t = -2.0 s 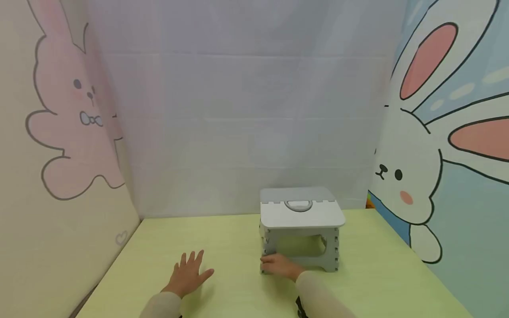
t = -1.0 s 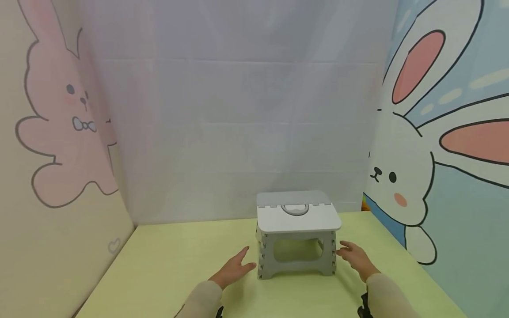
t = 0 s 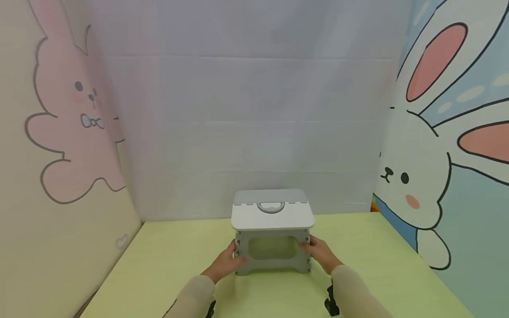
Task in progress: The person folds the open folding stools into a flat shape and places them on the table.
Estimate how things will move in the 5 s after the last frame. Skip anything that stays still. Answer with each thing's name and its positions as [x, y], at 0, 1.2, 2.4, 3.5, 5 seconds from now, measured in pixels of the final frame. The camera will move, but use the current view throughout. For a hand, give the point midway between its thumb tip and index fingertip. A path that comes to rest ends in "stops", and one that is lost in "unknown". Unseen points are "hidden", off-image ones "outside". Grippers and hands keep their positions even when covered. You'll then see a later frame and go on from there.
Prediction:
grey and white folding stool: [273, 230] [259, 234] stops
left hand: [243, 247] [232, 256] [235, 259] [236, 260] [233, 268]
right hand: [299, 239] [287, 252] [287, 254] [287, 257] [288, 261]

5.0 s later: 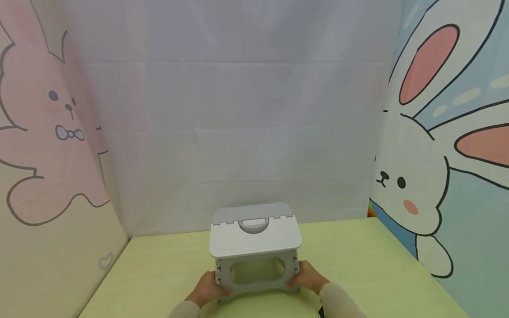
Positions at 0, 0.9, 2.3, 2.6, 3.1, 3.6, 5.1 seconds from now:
right hand: [286, 276] [287, 281] [291, 286] stops

